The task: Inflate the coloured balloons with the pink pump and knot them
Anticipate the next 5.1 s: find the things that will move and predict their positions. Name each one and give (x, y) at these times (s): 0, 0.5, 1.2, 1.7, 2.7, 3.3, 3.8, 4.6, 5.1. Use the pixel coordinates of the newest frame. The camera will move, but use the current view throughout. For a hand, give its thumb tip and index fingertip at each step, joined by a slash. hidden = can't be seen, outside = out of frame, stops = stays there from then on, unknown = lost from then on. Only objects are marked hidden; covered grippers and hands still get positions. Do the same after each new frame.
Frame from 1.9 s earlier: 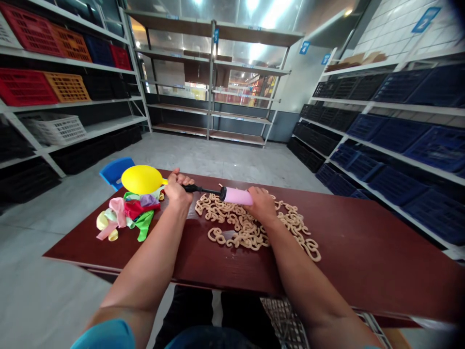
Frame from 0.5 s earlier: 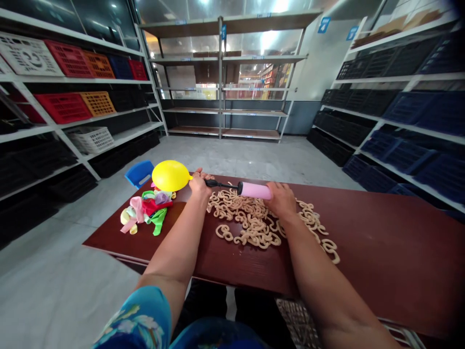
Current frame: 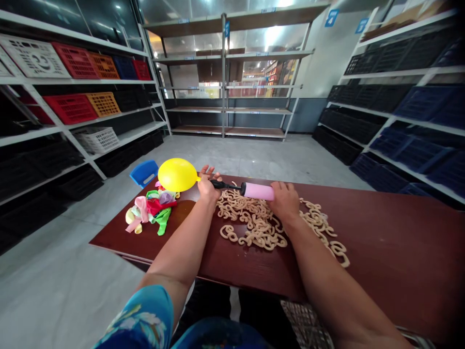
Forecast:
yellow balloon: (178, 174) (166, 176) (179, 175) (170, 177) (176, 176) (165, 173) (179, 170) (178, 176) (162, 174)
left hand: (211, 175)/(206, 167) (201, 171)/(199, 169) (211, 176)/(208, 177) (207, 177)/(203, 178) (216, 176)/(212, 178) (201, 173)/(198, 175) (217, 176)/(213, 178) (219, 176)/(215, 178) (202, 173)/(200, 175)
right hand: (272, 195)/(272, 189) (278, 194)/(279, 186) (268, 197)/(268, 188) (278, 196)/(278, 189) (272, 197)/(272, 189) (282, 196)/(281, 188) (265, 201)/(264, 189) (268, 201)/(266, 189) (279, 199)/(278, 189)

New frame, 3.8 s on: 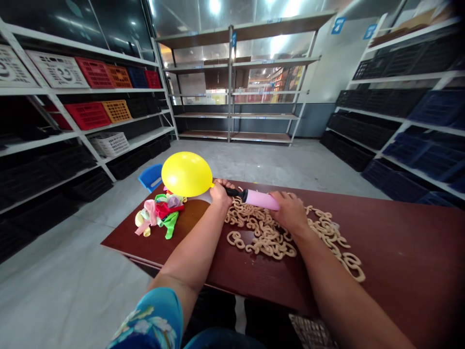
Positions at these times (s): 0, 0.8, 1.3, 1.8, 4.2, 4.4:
pink hand pump with black nozzle: (256, 198) (258, 198) (266, 198) (258, 198) (315, 230) (315, 230)
yellow balloon: (187, 174) (186, 180) (171, 178) (185, 176) (307, 165) (325, 166)
left hand: (224, 181)/(220, 183) (226, 181)/(223, 183) (210, 178)/(207, 180) (224, 180)/(221, 182) (273, 218)/(272, 214) (277, 207)/(276, 212)
right hand: (273, 207)/(271, 195) (276, 207)/(273, 195) (287, 206)/(286, 196) (276, 208)/(273, 196) (268, 202)/(265, 200) (271, 199)/(267, 195)

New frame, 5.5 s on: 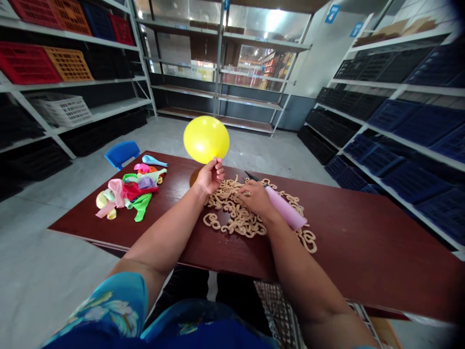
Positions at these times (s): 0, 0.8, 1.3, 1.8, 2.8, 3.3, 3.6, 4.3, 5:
yellow balloon: (206, 140) (244, 152) (251, 151) (251, 152) (250, 155) (240, 130) (274, 149) (238, 146) (245, 147)
short beige cord piece: hidden (257, 180) (247, 180) (247, 180) (230, 172) (235, 173) (232, 172) (233, 176) (238, 178)
left hand: (218, 157)/(220, 161) (239, 170)/(242, 175) (244, 176)/(247, 179) unknown
right hand: (239, 193)/(240, 194) (260, 176)/(260, 177) (250, 182)/(249, 179) (259, 177)/(257, 176) (243, 173)/(238, 184) (234, 180)/(229, 174) (236, 178)/(236, 181) (239, 179)/(232, 176) (239, 177)/(242, 181)

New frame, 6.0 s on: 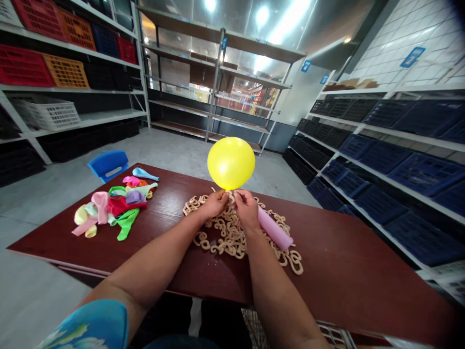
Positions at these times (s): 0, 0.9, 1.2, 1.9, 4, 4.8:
yellow balloon: (231, 163) (229, 168) (233, 171) (224, 177) hidden (217, 178)
light blue balloon: (141, 173) (141, 173) (141, 173) (141, 173) (141, 171) (216, 194)
short beige cord piece: (231, 198) (225, 202) (226, 203) (240, 202) hidden hidden
left hand: (230, 193)/(227, 201) (231, 196)/(229, 204) (230, 195)/(229, 204) (239, 209)/(229, 215) (166, 176)/(165, 179) (211, 191)/(221, 207)
right hand: (236, 193)/(234, 193) (230, 200)/(232, 198) (230, 200)/(233, 201) (245, 194)/(245, 196) (228, 200)/(228, 193) (224, 198)/(224, 196)

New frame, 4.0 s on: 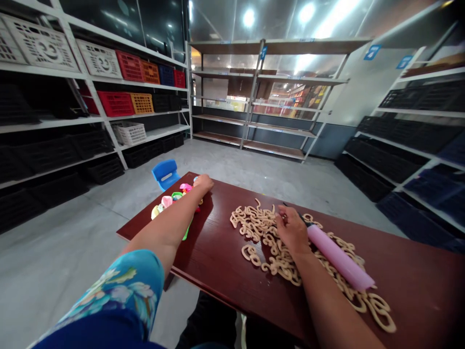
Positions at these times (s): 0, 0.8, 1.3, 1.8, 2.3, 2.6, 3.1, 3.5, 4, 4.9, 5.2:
pink hand pump with black nozzle: (333, 252) (333, 252) (333, 252) (320, 238) (285, 236) (283, 233) (270, 224) (263, 220) (267, 215) (276, 208) (278, 209)
light blue balloon: (196, 179) (275, 206) (272, 219) (224, 203) (220, 203) (223, 203) (220, 206) (221, 206) (236, 204) (246, 159) (263, 187)
left hand: (214, 185)/(212, 187) (261, 203)/(273, 222) (264, 205)/(276, 211) (245, 193)/(247, 190) (236, 189)/(239, 187) (238, 190)/(242, 188) (238, 189)/(240, 190) (234, 189)/(238, 191) (232, 181)/(236, 195) (239, 156)/(241, 167) (250, 174)/(252, 187)
right hand: (279, 214)/(279, 208) (277, 213)/(276, 210) (261, 226)/(264, 218) (322, 248)/(334, 241) (296, 257)/(298, 238) (296, 253)/(295, 236) (277, 240)/(280, 223) (272, 234)/(276, 217) (278, 232)/(285, 218) (290, 226)/(297, 219) (294, 225)/(299, 219)

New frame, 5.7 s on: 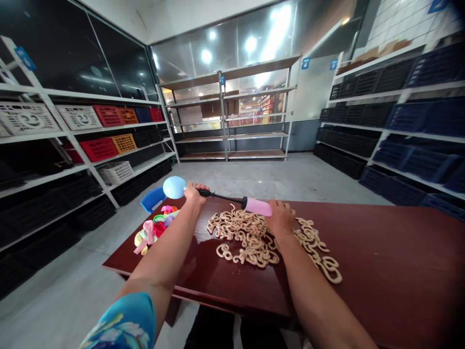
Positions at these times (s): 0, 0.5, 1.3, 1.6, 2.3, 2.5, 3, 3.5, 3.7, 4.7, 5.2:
pink hand pump with black nozzle: (251, 205) (247, 207) (246, 210) (245, 208) (244, 211) (246, 208) stops
light blue balloon: (174, 187) (195, 197) (192, 202) (177, 191) (188, 203) (173, 192) (182, 198) (171, 195) (177, 202) (176, 200) (174, 192)
left hand: (194, 181)/(194, 187) (215, 191)/(216, 198) (214, 195)/(214, 201) (201, 187)/(200, 193) (212, 196)/(211, 202) (199, 188)/(198, 194) (208, 192)/(208, 199) (199, 189)/(198, 194) (201, 192)/(201, 198) (204, 192)/(203, 197) (204, 189)/(203, 195)
right hand: (271, 211)/(271, 205) (265, 212)/(265, 208) (262, 215)/(264, 209) (263, 214)/(264, 209) (260, 216)/(260, 210) (263, 215)/(264, 209) (263, 215)/(264, 209) (270, 212)/(270, 206) (268, 213)/(269, 207) stops

